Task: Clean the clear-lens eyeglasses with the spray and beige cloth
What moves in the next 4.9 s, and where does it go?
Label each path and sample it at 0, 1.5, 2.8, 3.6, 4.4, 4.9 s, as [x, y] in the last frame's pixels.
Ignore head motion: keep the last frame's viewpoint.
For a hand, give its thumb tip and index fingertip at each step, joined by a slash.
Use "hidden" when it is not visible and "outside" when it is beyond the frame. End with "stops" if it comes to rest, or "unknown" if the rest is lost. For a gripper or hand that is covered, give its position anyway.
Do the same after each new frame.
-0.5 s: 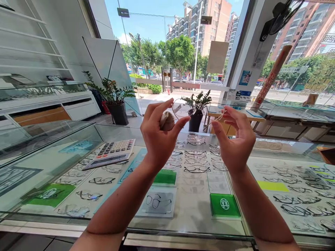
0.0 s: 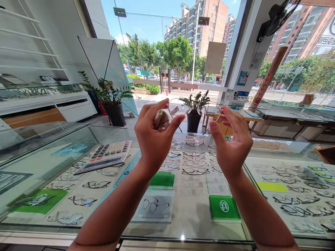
thin rose-gold eyeglasses: [195, 112] [197, 112] [190, 114] [194, 113] [221, 142] [216, 130]
beige cleaning cloth: [162, 121] [165, 119] [164, 127] [168, 126] [185, 133] [180, 130]
left hand: [184, 116]/[174, 101] [186, 116]/[176, 102] [185, 120]/[166, 101] [187, 120]/[171, 101] [209, 142]/[203, 117] [205, 133]/[192, 112]
right hand: [213, 123]/[222, 106] [213, 122]/[221, 107] [207, 124]/[215, 108] [223, 117]/[221, 113] [210, 119]/[206, 125] [215, 115]/[206, 120]

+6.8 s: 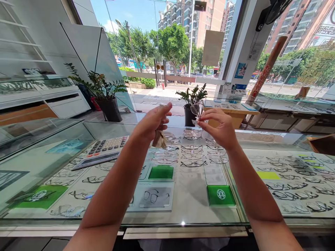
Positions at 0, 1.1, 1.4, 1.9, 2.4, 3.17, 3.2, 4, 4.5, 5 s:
thin rose-gold eyeglasses: [198, 115] [189, 137] hidden hidden hidden hidden hidden hidden hidden hidden
dark-rimmed round eyeglasses: hidden hidden hidden [193, 136] [197, 128] [192, 146] [193, 145] [200, 148] [198, 149] [201, 145]
beige cleaning cloth: [159, 139] [153, 134] [154, 134] [147, 133] [154, 133] [178, 160] [179, 160] [177, 141] [175, 140] [183, 148]
left hand: [174, 104]/[172, 110] [159, 92]/[164, 101] [158, 92]/[164, 101] [155, 91]/[160, 100] [175, 108]/[169, 116] [195, 148]/[190, 149] [195, 147]/[190, 149] [185, 142]/[185, 142] [183, 139]/[182, 142] [191, 147]/[191, 141]
right hand: [197, 123]/[197, 123] [194, 142]/[194, 145] [195, 139]/[194, 141] [192, 138]/[193, 134] [199, 128]/[197, 129] [199, 150]/[194, 148] [199, 148]/[196, 146] [202, 147]/[203, 148] [201, 150]/[202, 151] [205, 144]/[206, 146]

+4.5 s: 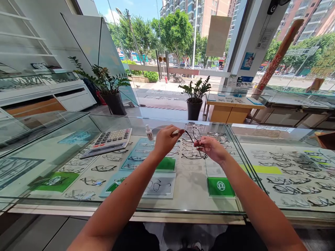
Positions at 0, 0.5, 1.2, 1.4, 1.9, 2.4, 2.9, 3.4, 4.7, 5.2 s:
dark-rimmed round eyeglasses: [198, 142] [201, 138] [219, 126] [218, 123] [218, 123] [217, 125] [199, 134] [194, 141] [202, 137] [203, 140]
beige cleaning cloth: [175, 132] [183, 140] [173, 132] [141, 119] [145, 129] [149, 139] [174, 154] hidden hidden hidden
small spray bottle: [149, 132] [149, 132] [149, 132] [149, 132] [148, 131] [146, 119] [175, 135] [181, 136] hidden [147, 121]
left hand: [184, 131]/[182, 134] [191, 139]/[191, 134] [183, 131]/[180, 130] [148, 115]/[146, 118] [156, 135]/[146, 130] [158, 119]/[155, 125] [172, 122]/[180, 138] [187, 133]/[184, 139] unknown
right hand: [201, 142]/[202, 143] [205, 136]/[206, 139] [221, 127]/[220, 128] [224, 125]/[224, 127] [223, 125]/[223, 127] [221, 126]/[221, 129] [204, 136]/[204, 138] [195, 142]/[196, 144] [205, 134]/[203, 136] [207, 134]/[205, 135]

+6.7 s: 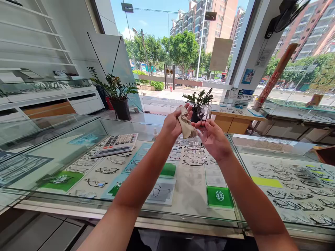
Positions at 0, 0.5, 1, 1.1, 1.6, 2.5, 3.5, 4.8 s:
dark-rimmed round eyeglasses: [203, 125] [190, 125] [200, 120] [205, 118] [213, 116] [206, 122] [203, 122] [207, 119]
beige cleaning cloth: [186, 124] [186, 123] [195, 128] [200, 126] [210, 126] [187, 120] [188, 131] [194, 131]
left hand: [183, 110]/[183, 104] [186, 113]/[189, 106] [191, 114]/[200, 117] [193, 114]/[201, 120] [209, 130]/[204, 127] [181, 111]/[179, 116] [192, 118]/[192, 122] [198, 120]/[198, 122]
right hand: [206, 122]/[204, 125] [193, 125]/[194, 127] [204, 117]/[202, 120] [209, 115]/[206, 118] [216, 114]/[213, 116] [207, 118]/[204, 121] stops

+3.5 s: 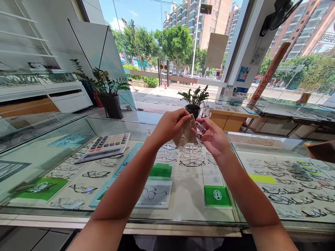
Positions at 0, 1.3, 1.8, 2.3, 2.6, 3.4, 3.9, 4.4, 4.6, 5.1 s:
dark-rimmed round eyeglasses: [202, 122] [206, 118] [211, 115] [210, 114] [209, 115] [209, 114] [209, 114] [208, 111] [204, 109] [205, 111]
beige cleaning cloth: [185, 132] [192, 131] [201, 128] [198, 134] [198, 135] [197, 131] [201, 129] [201, 127] [197, 125] [203, 128]
left hand: [190, 117]/[189, 122] [196, 120]/[195, 122] [205, 123]/[202, 126] [206, 125]/[199, 130] [205, 129]/[200, 130] [203, 129]/[201, 132] [208, 131]/[207, 128] [211, 130]/[205, 128] [207, 121]/[204, 119] [206, 122]/[202, 130]
right hand: [204, 118]/[203, 120] [205, 117]/[206, 120] [210, 115]/[210, 117] [209, 116]/[209, 118] [209, 116]/[208, 118] [207, 117]/[208, 118] [210, 115]/[209, 117] [208, 111]/[207, 115] [203, 110]/[203, 113] [208, 112]/[209, 117]

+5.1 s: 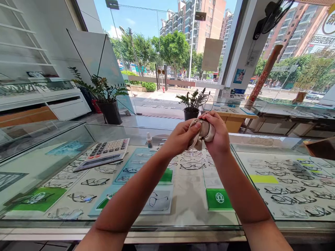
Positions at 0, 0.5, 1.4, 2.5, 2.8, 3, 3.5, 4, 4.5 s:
dark-rimmed round eyeglasses: [203, 115] [200, 116] [201, 115] [193, 126] stops
beige cleaning cloth: [202, 132] [198, 132] [197, 133] [185, 128] [187, 129] [187, 129] [187, 126] [187, 124] [186, 127]
left hand: [205, 125]/[201, 133] [201, 122]/[200, 127] [196, 118]/[199, 129] [189, 114]/[194, 116] [195, 122]/[193, 118] [192, 114]/[192, 118] [193, 117]/[194, 113] [196, 125]/[193, 119] [189, 115]/[190, 122]
right hand: [206, 116]/[207, 120] [202, 117]/[202, 121] [203, 114]/[203, 118] [193, 126]/[195, 128] stops

